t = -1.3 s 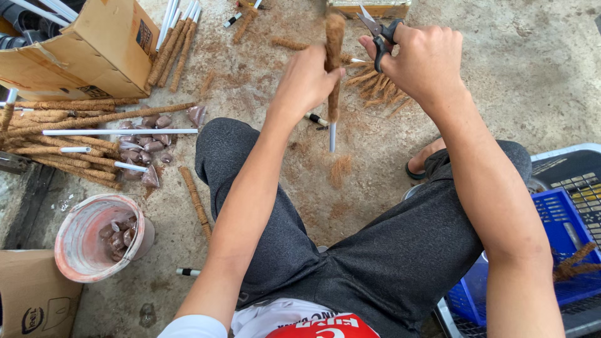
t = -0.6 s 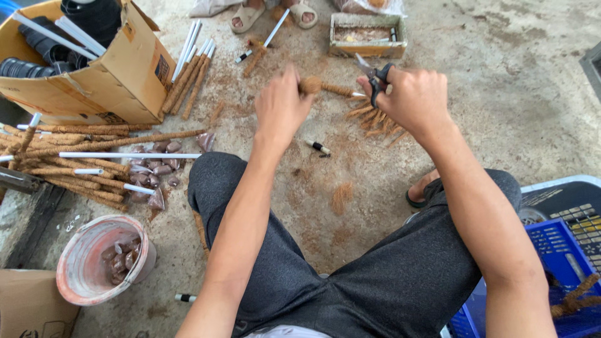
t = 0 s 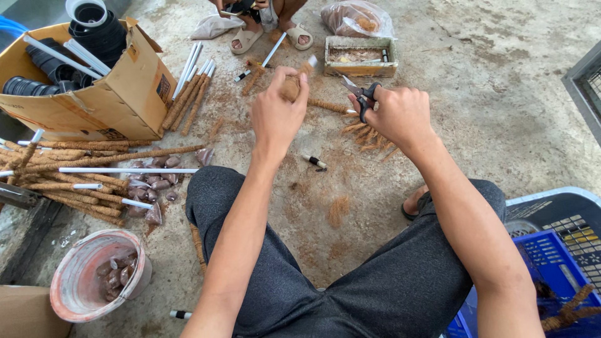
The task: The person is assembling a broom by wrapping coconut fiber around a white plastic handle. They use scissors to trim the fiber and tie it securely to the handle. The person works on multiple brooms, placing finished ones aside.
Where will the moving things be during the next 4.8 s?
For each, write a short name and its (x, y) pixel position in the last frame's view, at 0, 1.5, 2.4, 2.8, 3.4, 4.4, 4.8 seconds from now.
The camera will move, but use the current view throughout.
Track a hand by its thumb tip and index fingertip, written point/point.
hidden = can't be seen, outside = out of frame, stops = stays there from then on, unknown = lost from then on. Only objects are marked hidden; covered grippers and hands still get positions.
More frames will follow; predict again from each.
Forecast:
fiber-wrapped white plastic pole: (295, 83) (312, 133) (333, 162) (330, 167) (348, 166) (351, 160) (335, 135)
black-handled scissors: (361, 96) (352, 103) (350, 112) (342, 119) (344, 123) (352, 111) (367, 80)
left hand: (303, 81)/(298, 84) (306, 93)/(298, 92) (339, 135)/(334, 130) (333, 145)/(319, 122) (212, 176)/(257, 167) (386, 283)/(391, 231) (337, 142)/(315, 108)
right hand: (351, 100)/(380, 110) (345, 112)/(375, 117) (332, 121)/(348, 103) (338, 130)/(359, 124) (351, 136)/(369, 131) (350, 123)/(372, 120) (349, 94)/(368, 101)

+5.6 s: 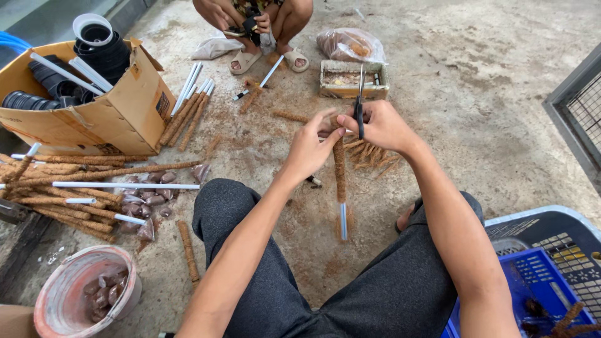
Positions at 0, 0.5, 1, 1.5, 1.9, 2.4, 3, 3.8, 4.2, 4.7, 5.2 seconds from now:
fiber-wrapped white plastic pole: (340, 175) (328, 169) (328, 177) (330, 161) (324, 159) (323, 156) (329, 157) (324, 167) (320, 162) (329, 157) (345, 147)
black-handled scissors: (360, 105) (362, 109) (362, 113) (358, 116) (356, 117) (355, 122) (358, 101) (356, 107) (358, 102) (354, 117) (411, 86)
left hand: (344, 130)/(337, 108) (343, 134)/(342, 113) (337, 136)/(338, 116) (333, 124)/(338, 105) (330, 121)/(341, 107) (332, 122)/(343, 113) (332, 115)/(324, 92) (330, 117)/(328, 94) (327, 116)/(324, 92) (327, 113)/(313, 103) (351, 137)/(354, 137)
right hand: (341, 121)/(351, 129) (347, 125)/(353, 129) (349, 128)/(353, 130) (346, 131)/(354, 129) (346, 132)/(354, 129) (345, 132)/(357, 130) (374, 113)/(383, 98) (375, 112)/(389, 110) (363, 110)/(384, 114) (332, 129)/(332, 128) (385, 76)/(373, 87)

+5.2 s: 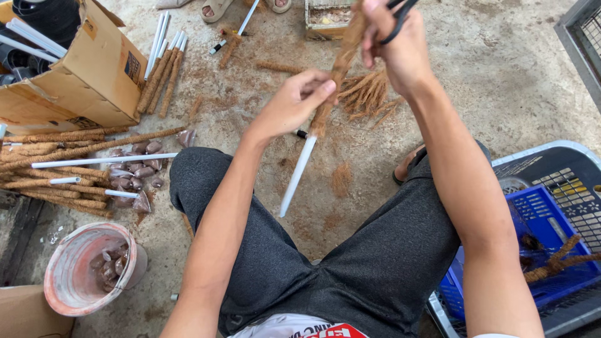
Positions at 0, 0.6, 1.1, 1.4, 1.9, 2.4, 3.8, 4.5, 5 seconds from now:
fiber-wrapped white plastic pole: (329, 99) (350, 69) (317, 36) (292, 32) (285, 33) (294, 29) (294, 30) (299, 31) (287, 35)
black-handled scissors: (401, 13) outside (369, 30) (342, 50) (324, 49) (320, 69) (319, 78) (318, 74) (322, 82)
left hand: (335, 86)/(339, 86) (338, 91)/(336, 97) (308, 61)/(313, 72) (287, 50)/(293, 59) (282, 51)/(288, 52) (288, 46)/(294, 49) (282, 40)/(293, 53) (288, 42)/(295, 51) (277, 42)/(297, 46)
right hand: (368, 3)/(357, 20) outside/(421, 7) (348, 33)/(353, 45) (337, 78)/(368, 71) (310, 74)/(343, 91) (311, 91)/(328, 106) (314, 93)/(335, 110) (315, 92)/(334, 107) (323, 98)/(338, 120)

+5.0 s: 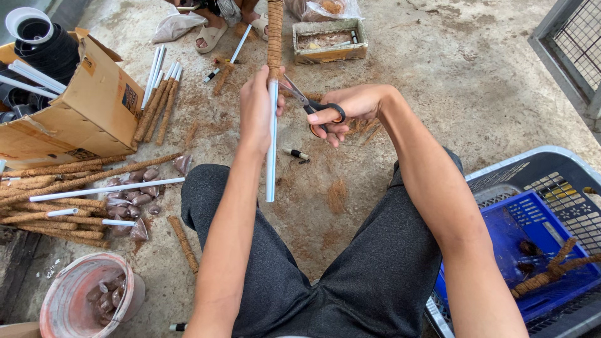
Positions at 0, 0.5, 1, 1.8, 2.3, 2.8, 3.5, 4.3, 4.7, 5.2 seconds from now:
fiber-wrapped white plastic pole: (274, 64) (289, 70) (285, 72) (285, 71) (283, 70) (286, 70) (285, 69) (282, 73) (278, 74) (287, 69)
left hand: (265, 70)/(284, 73) (275, 74)/(302, 79) (267, 69)/(299, 79) (269, 81)/(287, 77) (270, 80)/(280, 69) (264, 78)/(283, 67) (266, 79)/(279, 65) (264, 74)/(281, 60) (255, 70)/(274, 56) (264, 69)/(284, 58)
right hand: (310, 119)/(327, 138) (313, 120)/(334, 133) (312, 131)/(334, 135) (313, 125)/(332, 136) (314, 123)/(333, 133) (311, 116)/(331, 134) (310, 119)/(329, 130) (317, 115)/(335, 130) (318, 116)/(337, 131) (319, 120)/(338, 131)

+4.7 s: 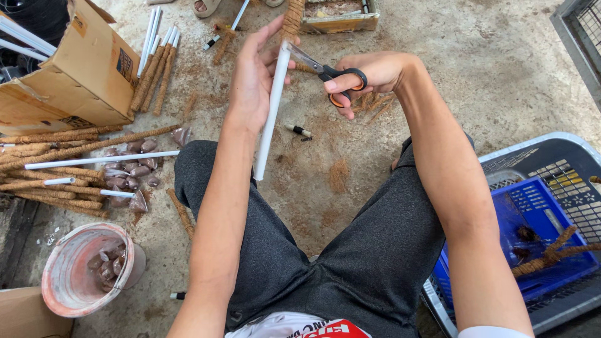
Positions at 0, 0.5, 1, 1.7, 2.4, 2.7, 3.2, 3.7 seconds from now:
fiber-wrapped white plastic pole: (288, 38) (299, 32) (303, 30) (291, 37) (295, 39) (293, 36) (300, 39) (299, 38)
left hand: (264, 31)/(285, 18) (273, 31)/(295, 20) (286, 55)/(296, 19) (285, 41)/(285, 15) (290, 43)/(293, 18) (284, 42)/(286, 16) (293, 45)/(296, 22) (293, 45)/(295, 21)

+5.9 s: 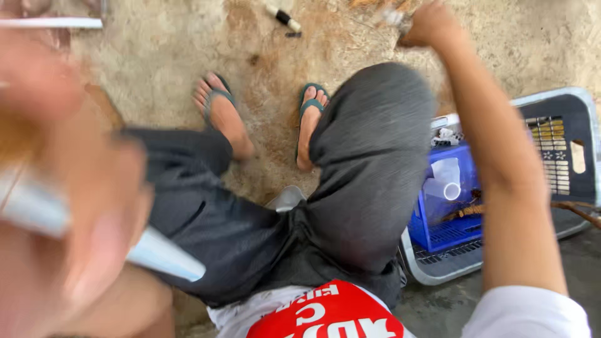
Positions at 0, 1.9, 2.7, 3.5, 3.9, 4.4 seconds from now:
fiber-wrapped white plastic pole: (47, 208) hidden outside outside outside outside
black-handled scissors: (399, 23) (386, 87) stops
left hand: (157, 149)/(202, 167) (270, 84)/(273, 95) outside outside unknown
right hand: (392, 44)/(412, 17) outside outside outside (365, 63)/(361, 75) outside

